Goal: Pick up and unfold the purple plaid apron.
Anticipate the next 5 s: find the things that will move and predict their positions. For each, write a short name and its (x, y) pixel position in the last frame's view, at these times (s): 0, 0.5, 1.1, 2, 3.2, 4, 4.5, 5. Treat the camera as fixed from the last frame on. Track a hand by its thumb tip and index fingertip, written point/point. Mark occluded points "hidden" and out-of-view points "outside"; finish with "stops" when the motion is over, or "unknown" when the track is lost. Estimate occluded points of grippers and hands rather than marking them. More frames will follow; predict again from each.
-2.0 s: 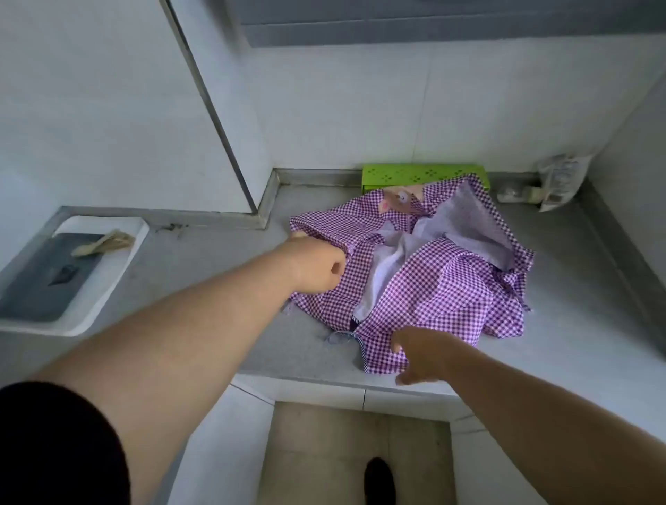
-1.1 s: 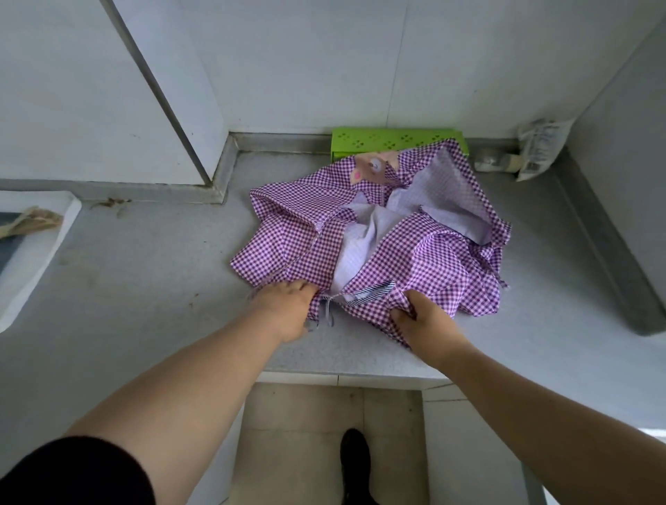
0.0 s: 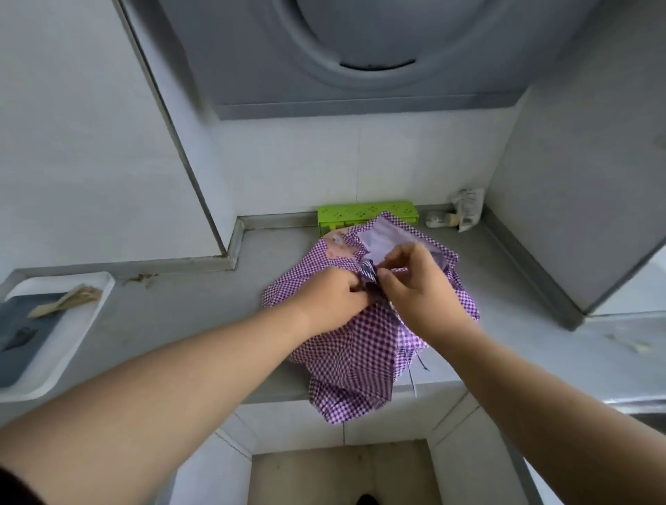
purple plaid apron: (366, 312) (317, 389) outside outside outside outside outside outside
left hand: (374, 293)/(358, 307) (324, 278)/(317, 298) (159, 319)/(249, 303) (311, 391)/(294, 395) (349, 449)/(363, 483) outside/(235, 498) outside (267, 415)/(257, 447)
right hand: (379, 269)/(385, 265) (291, 300)/(314, 283) (99, 386)/(131, 332) (530, 411)/(515, 404) (385, 498)/(403, 470) outside outside (483, 401)/(466, 394)

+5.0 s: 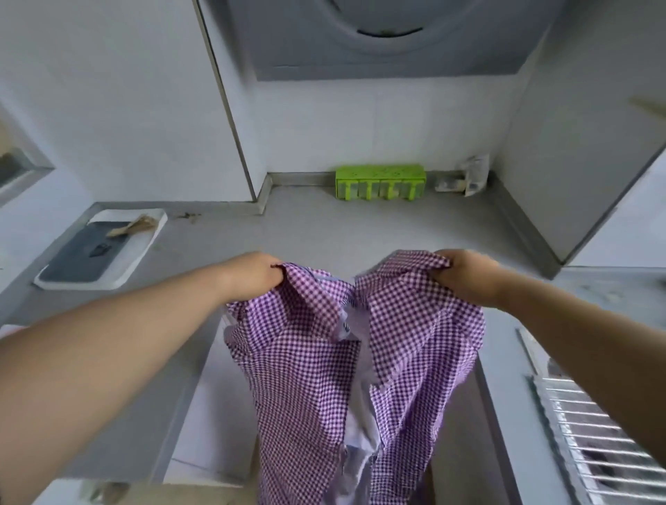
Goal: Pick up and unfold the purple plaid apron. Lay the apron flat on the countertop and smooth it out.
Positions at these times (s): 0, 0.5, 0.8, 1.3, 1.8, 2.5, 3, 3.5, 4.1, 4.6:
purple plaid apron: (356, 380) (356, 282) (339, 251) (336, 225) (343, 225) (340, 247) (337, 250) (335, 251) (329, 253) (322, 259)
left hand: (282, 268)/(274, 285) (275, 155)/(264, 195) (266, 139)/(260, 170) (277, 135)/(276, 158) (294, 146)/(291, 162) (296, 183)/(292, 192) (307, 270)/(316, 237) (307, 271)/(318, 238) (306, 261)/(316, 236) (256, 263)/(245, 259)
right hand: (432, 268)/(423, 269) (429, 147)/(441, 176) (413, 131)/(423, 155) (404, 140)/(403, 144) (400, 157)/(401, 167) (371, 188)/(373, 202) (358, 225)/(346, 211) (347, 264)/(344, 265) (324, 256)/(317, 230) (327, 259)/(316, 235)

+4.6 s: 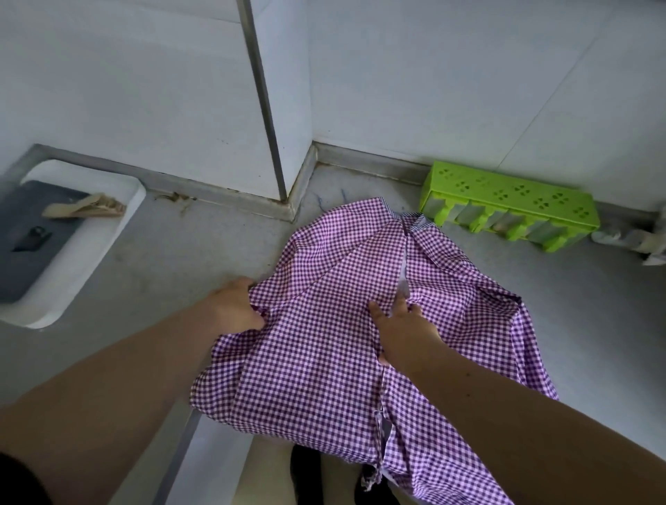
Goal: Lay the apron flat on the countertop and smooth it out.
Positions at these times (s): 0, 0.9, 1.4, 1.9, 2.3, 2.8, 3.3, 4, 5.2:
purple plaid apron: (375, 344) (372, 340) (370, 345) (377, 356) (361, 340) (359, 338) (356, 336) (348, 320) (360, 331)
left hand: (267, 327)/(253, 297) (260, 349)/(266, 317) (302, 314)/(313, 326) (329, 336)/(324, 330) (218, 225)/(235, 238) (173, 273)/(167, 247) (196, 328)/(194, 295) (174, 319)/(185, 304) (253, 300)/(252, 273)
right hand: (383, 352)/(372, 296) (380, 351)/(370, 293) (376, 351)/(370, 293) (376, 351)/(368, 294) (374, 350)/(370, 292) (372, 351)/(371, 292) (329, 305)/(313, 268) (294, 321)/(315, 265) (333, 362)/(318, 306)

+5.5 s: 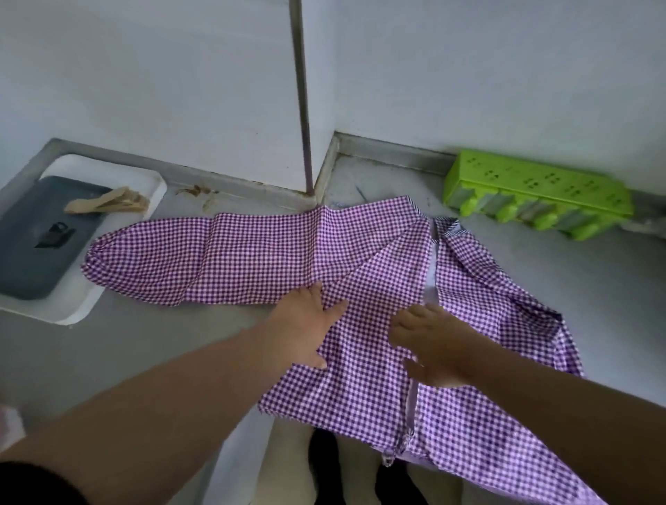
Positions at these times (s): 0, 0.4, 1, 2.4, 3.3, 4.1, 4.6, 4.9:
purple plaid apron: (406, 333) (408, 332) (420, 334) (448, 330) (468, 331) (470, 332) (459, 339) (462, 337)
left hand: (326, 364)/(343, 296) (330, 370)/(347, 298) (438, 322)/(436, 292) (516, 346)/(516, 288) (529, 367)/(560, 300) (516, 356)/(521, 283) (470, 324)/(456, 270) (474, 323)/(465, 273)
right hand: (402, 367)/(393, 345) (414, 367)/(414, 367) (436, 350)/(423, 331) (626, 397)/(617, 397) outside (592, 347)/(618, 304) (557, 366)/(579, 304) (503, 369)/(478, 350)

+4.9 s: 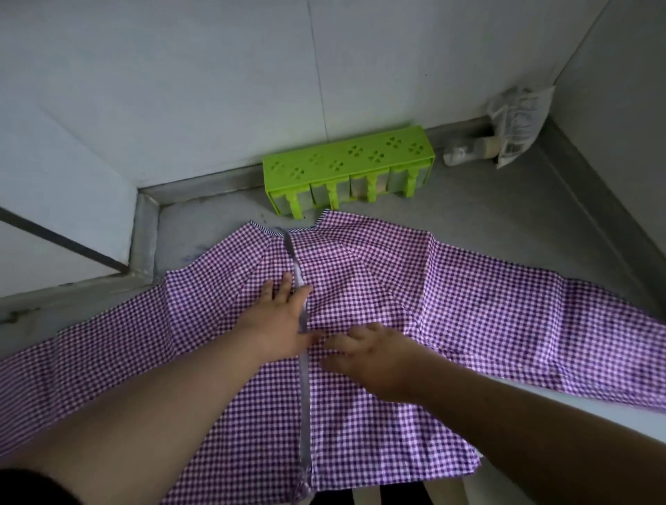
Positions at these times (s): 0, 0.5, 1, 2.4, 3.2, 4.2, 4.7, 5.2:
purple plaid apron: (312, 354) (302, 357) (296, 362) (298, 374) (280, 413) outside hidden outside
left hand: (324, 331)/(308, 279) (304, 349)/(294, 285) (257, 327)/(251, 288) (216, 271)/(200, 290) (123, 300)/(125, 315) unknown
right hand: (348, 373)/(327, 362) (311, 404)/(314, 405) (317, 353)/(296, 311) (376, 281)/(386, 287) (394, 273)/(405, 255) unknown

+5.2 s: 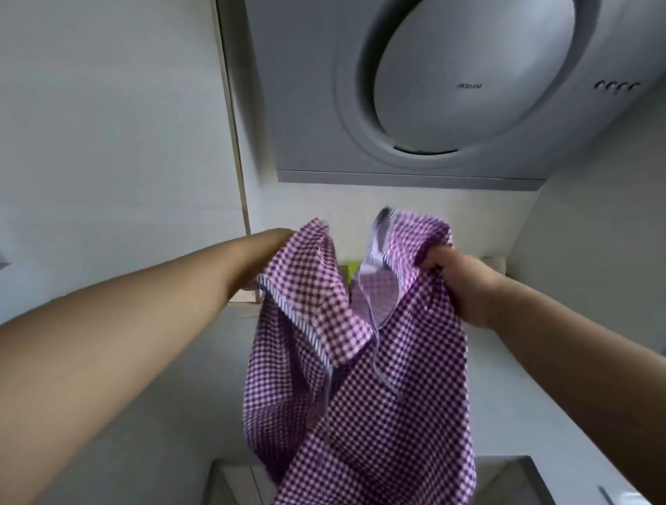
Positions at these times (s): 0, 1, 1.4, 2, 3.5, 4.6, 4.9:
purple plaid apron: (364, 375) (322, 422) (321, 420) (320, 409) (420, 377) (406, 386) (405, 383)
left hand: (299, 244)/(300, 262) (349, 342)/(337, 340) (324, 324)/(302, 330) (305, 314)/(289, 325) (411, 301)/(397, 300) (318, 316)/(317, 316) (332, 315)/(330, 315)
right hand: (421, 269)/(403, 271) (357, 323)/(353, 330) (403, 352)/(392, 354) (432, 349)/(423, 351) (497, 337)/(491, 334) (403, 352)/(420, 330) (388, 354)/(369, 325)

